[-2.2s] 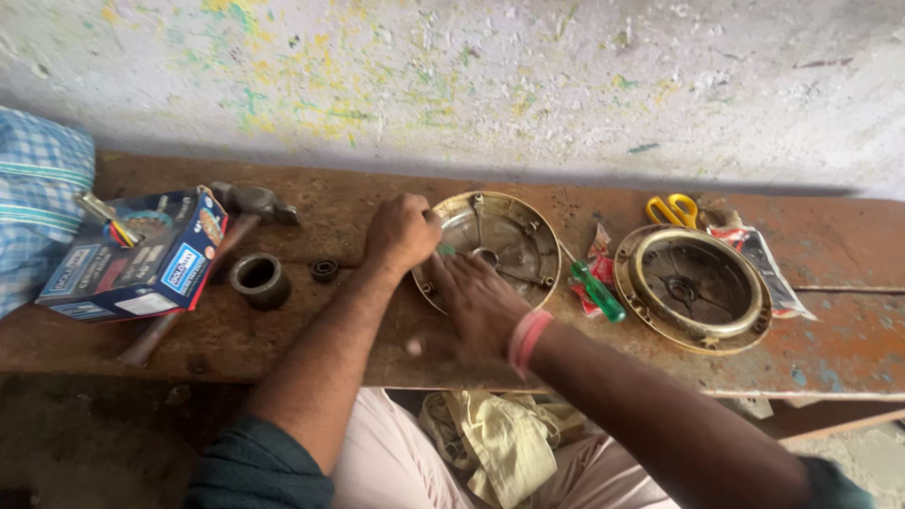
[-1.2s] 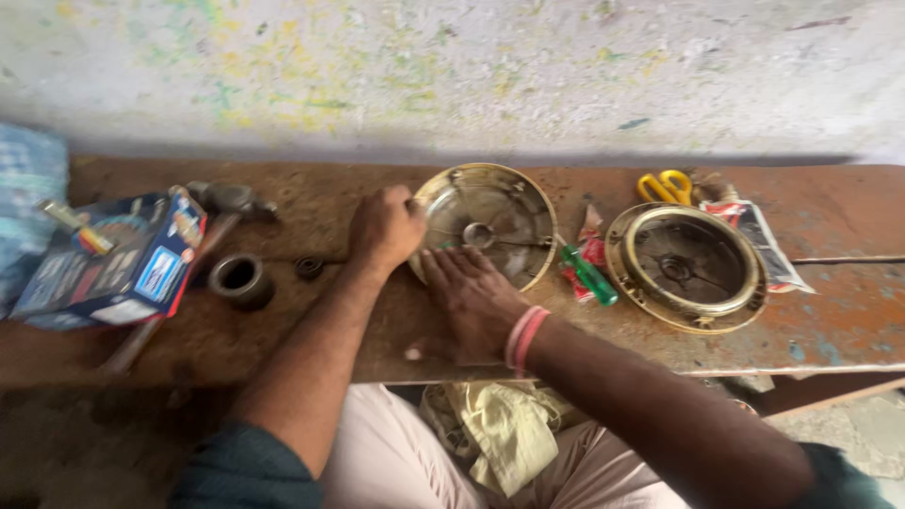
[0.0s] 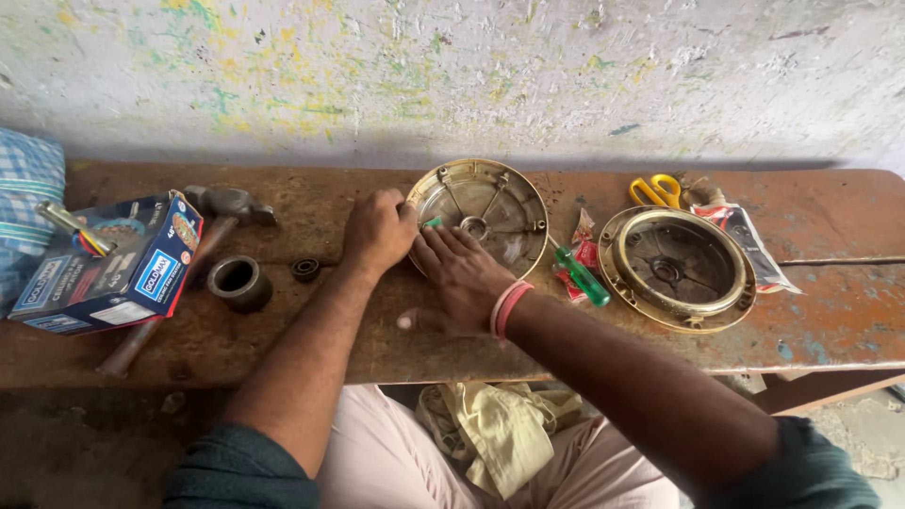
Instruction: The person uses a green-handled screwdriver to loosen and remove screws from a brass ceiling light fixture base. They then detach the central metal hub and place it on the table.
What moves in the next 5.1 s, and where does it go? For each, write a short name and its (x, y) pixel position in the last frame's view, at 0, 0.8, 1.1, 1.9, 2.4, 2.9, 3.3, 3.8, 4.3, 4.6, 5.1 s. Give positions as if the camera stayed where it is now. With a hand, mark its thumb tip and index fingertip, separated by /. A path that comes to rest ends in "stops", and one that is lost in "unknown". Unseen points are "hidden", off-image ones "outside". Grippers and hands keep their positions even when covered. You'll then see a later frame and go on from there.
green sandpaper strip: (433, 225) (446, 226) (445, 218) (441, 239) (448, 247) (455, 255) (446, 251) (436, 248) (437, 243) (437, 241) (437, 236)
right hand: (410, 332)/(427, 235) (409, 322)/(429, 230) (409, 317)/(433, 227) (415, 321)/(428, 234) (416, 335)/(432, 242) (483, 294)/(459, 273) (505, 260)/(494, 249) (456, 280)/(437, 264) (441, 280)/(439, 272) (440, 279)/(439, 271) (447, 249)/(443, 243)

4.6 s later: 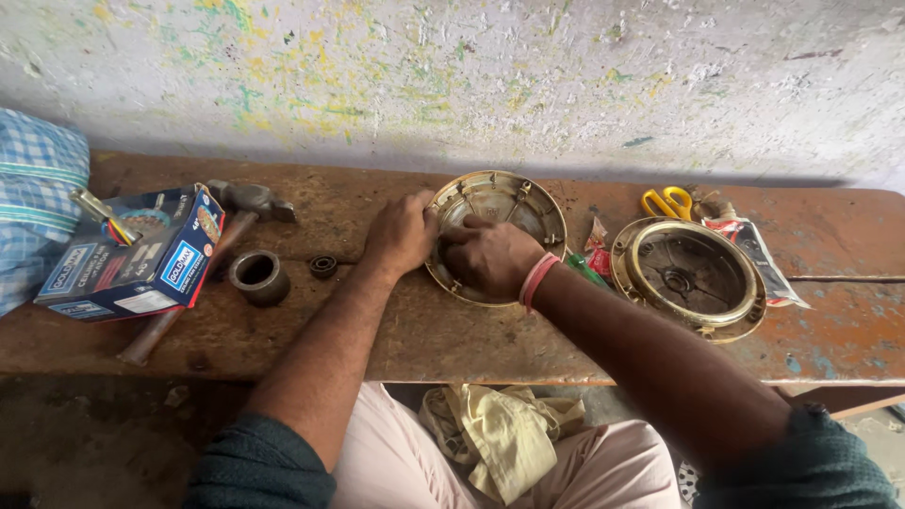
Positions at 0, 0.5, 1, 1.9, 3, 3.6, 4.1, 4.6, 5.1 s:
ribbed brass dish-shaped cover: (495, 236) (496, 230) (460, 198) (485, 222) (490, 222) (489, 227) stops
green-handled screwdriver: (585, 271) (585, 271) (570, 255) (493, 281) (502, 277) (486, 275) (482, 258) (498, 278) (487, 262)
green sandpaper strip: (453, 242) (454, 237) (532, 293) hidden hidden hidden hidden hidden hidden
left hand: (430, 212)/(434, 203) (431, 203)/(432, 196) (398, 187)/(400, 179) (423, 198)/(422, 192) (424, 200)/(424, 187) (424, 202)/(425, 190) stops
right hand: (455, 280)/(454, 273) (465, 250)/(460, 244) (561, 260)/(570, 254) (501, 302)/(499, 279) (485, 296)/(496, 281) (495, 298)/(495, 282) (509, 282)/(489, 273) (518, 284)/(492, 279) (507, 286)/(487, 272)

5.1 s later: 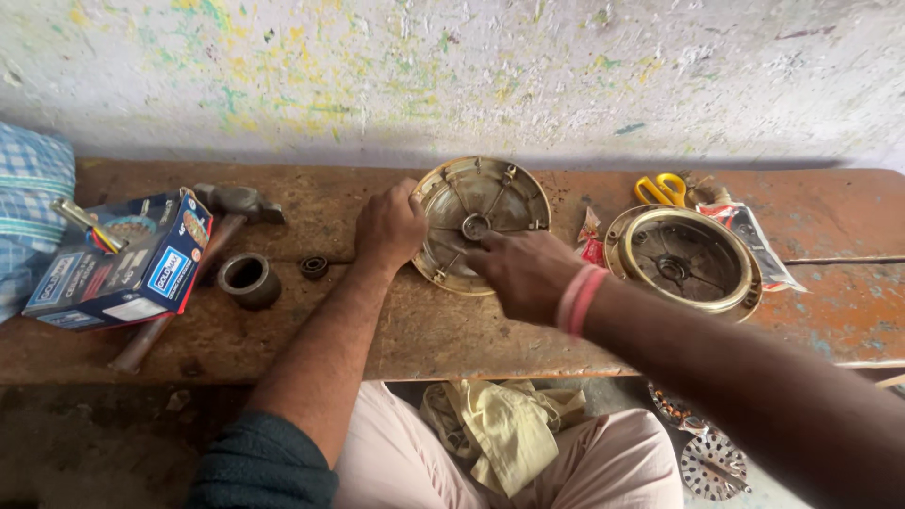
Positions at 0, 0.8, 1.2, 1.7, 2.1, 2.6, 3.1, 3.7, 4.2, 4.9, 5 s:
ribbed brass dish-shaped cover: (479, 225) (479, 224) (480, 221) (476, 227) (476, 223) (480, 229) (475, 208) stops
green-handled screwdriver: (481, 257) (475, 255) (494, 272) (480, 268) (473, 248) (484, 288) (497, 259) (500, 261) (503, 248) (519, 259) (517, 260)
right hand: (501, 280)/(481, 267) (496, 285)/(487, 263) (490, 271)/(483, 270) (499, 287)/(478, 268) (485, 278)/(482, 260) (489, 300)/(468, 268) (504, 281)/(502, 268) (509, 277)/(498, 264) (503, 310)/(508, 259) (528, 264)/(516, 263) (526, 277)/(518, 269)

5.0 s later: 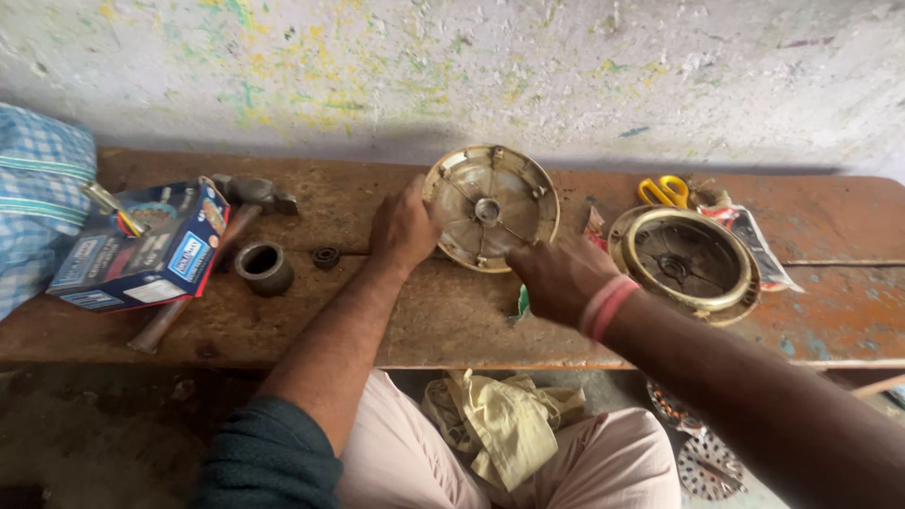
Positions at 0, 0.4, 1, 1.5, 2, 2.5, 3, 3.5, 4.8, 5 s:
left hand: (432, 203)/(424, 191) (434, 203)/(422, 178) (433, 202)/(424, 187) (445, 216)/(425, 180) (438, 212)/(429, 175) (436, 211)/(422, 178) (438, 210)/(424, 176) (441, 213)/(424, 176) stops
right hand: (532, 276)/(524, 269) (542, 262)/(529, 253) (530, 278)/(530, 266) (528, 273)/(525, 267) (528, 259)/(528, 257) (526, 261)/(518, 260) (530, 264)/(533, 267) (537, 260)/(537, 255) (531, 269)/(526, 264) (535, 270)/(518, 260)

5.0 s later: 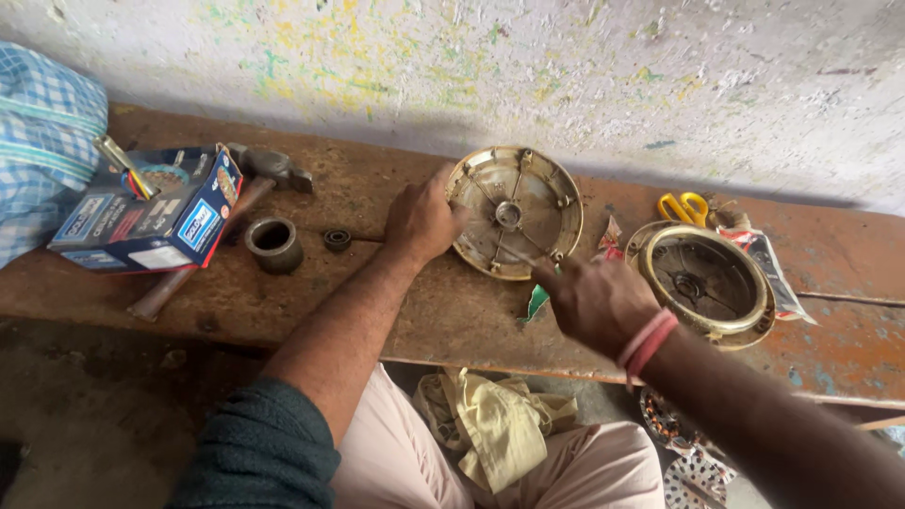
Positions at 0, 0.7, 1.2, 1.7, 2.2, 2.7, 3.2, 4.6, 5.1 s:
ribbed brass dish-shaped cover: (513, 212) (510, 210) (510, 205) (512, 209) (508, 208) (508, 205) (508, 211) (537, 215) (512, 209)
green-handled screwdriver: (546, 271) (550, 267) (551, 268) (546, 266) (549, 275) (541, 257) (540, 276) (506, 287) (482, 177)
left hand: (463, 208)/(452, 164) (464, 208)/(447, 169) (465, 209)/(445, 163) (467, 206)/(449, 162) (463, 205)/(442, 162) (460, 209)/(444, 168) (460, 209)/(443, 166) (506, 280)/(525, 238) (520, 174)/(503, 190)
right hand: (553, 272)/(535, 260) (547, 277)/(552, 274) (545, 272)/(550, 268) (542, 264)/(545, 264) (548, 282)/(553, 274) (549, 270)/(545, 272) (542, 274)/(530, 268) (555, 317)/(527, 286) (557, 203)/(577, 186)

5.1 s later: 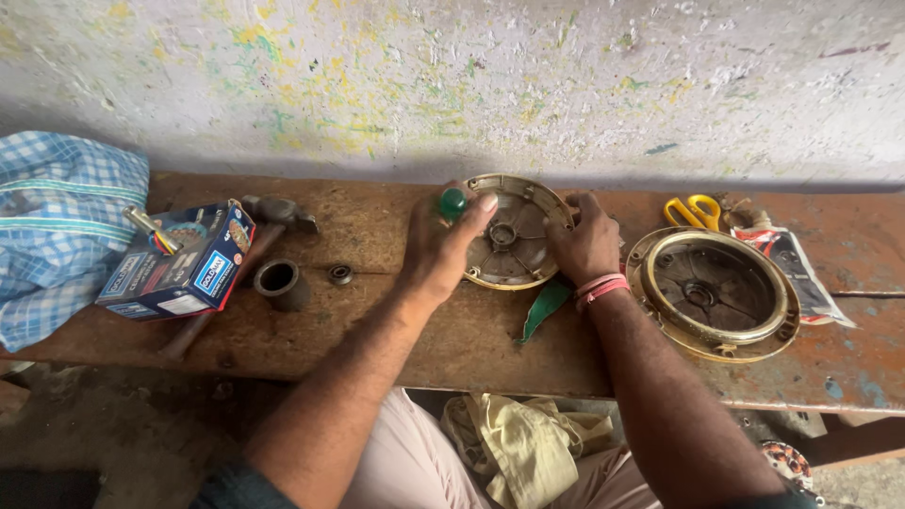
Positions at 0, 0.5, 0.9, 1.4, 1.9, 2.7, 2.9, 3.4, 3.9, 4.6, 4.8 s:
green-handled screwdriver: (451, 208) (464, 254) (464, 274) (478, 268) (460, 275) (474, 296) (468, 290) (479, 317) (479, 293) (402, 248) (398, 249)
left hand: (485, 202)/(475, 217) (497, 248)/(492, 256) (491, 255)/(488, 272) (510, 259)/(486, 274) (485, 279)/(479, 286) (497, 329)/(485, 331) (499, 326)/(482, 326) (488, 353)/(475, 343) (488, 348)/(473, 340) (432, 241)/(439, 243) (426, 243)/(416, 254)
right hand: (551, 220)/(573, 200) (555, 223)/(571, 201) (547, 225)/(564, 205) (545, 227)/(567, 206) (539, 234)/(565, 216) (542, 234)/(565, 216) (540, 233)/(562, 216) (539, 232)/(563, 212) (539, 233)/(564, 217) (543, 222)/(571, 205) (545, 232)/(555, 226)

